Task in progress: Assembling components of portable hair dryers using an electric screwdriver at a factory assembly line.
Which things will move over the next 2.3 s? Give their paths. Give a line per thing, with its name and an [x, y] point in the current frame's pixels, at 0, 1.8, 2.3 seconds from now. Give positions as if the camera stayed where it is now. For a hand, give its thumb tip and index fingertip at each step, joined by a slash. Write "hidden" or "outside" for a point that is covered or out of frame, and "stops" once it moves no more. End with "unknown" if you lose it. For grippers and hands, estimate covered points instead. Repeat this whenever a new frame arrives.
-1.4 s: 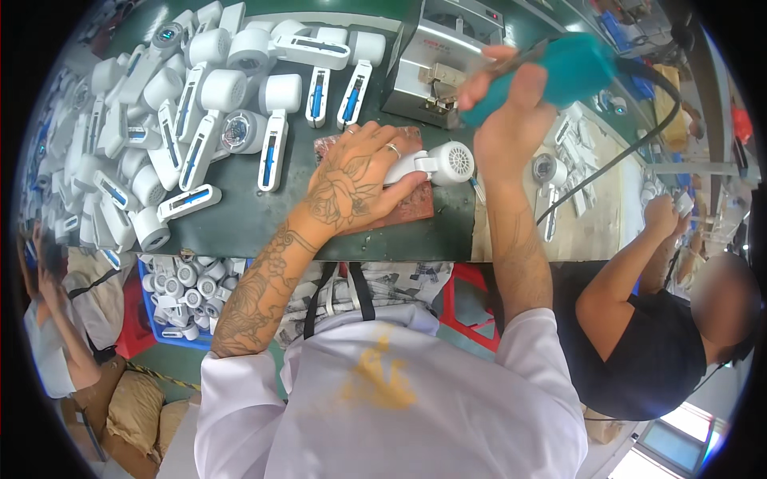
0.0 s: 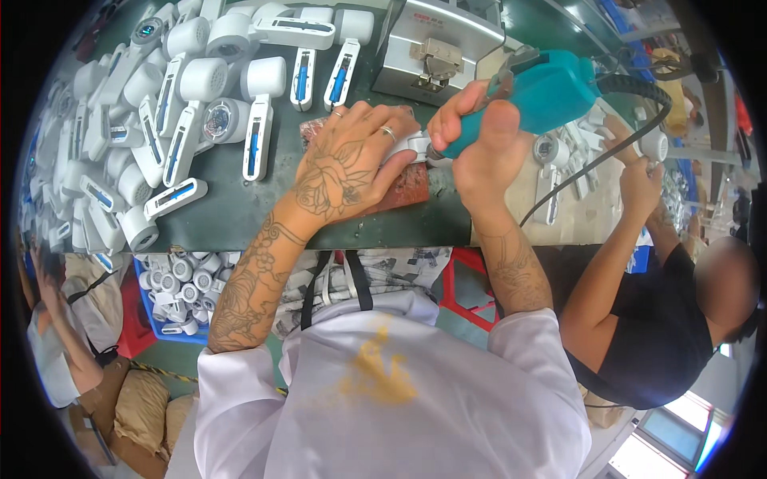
teal electric screwdriver: [527, 101] [531, 238] [526, 229]
white portable hair dryer: [413, 146] [62, 225] hidden
left hand: [412, 159]/[410, 128] [68, 212]/[61, 227] [73, 199]/[58, 183]
right hand: [514, 111]/[461, 105] [547, 255]/[490, 208] [508, 260]/[471, 212]

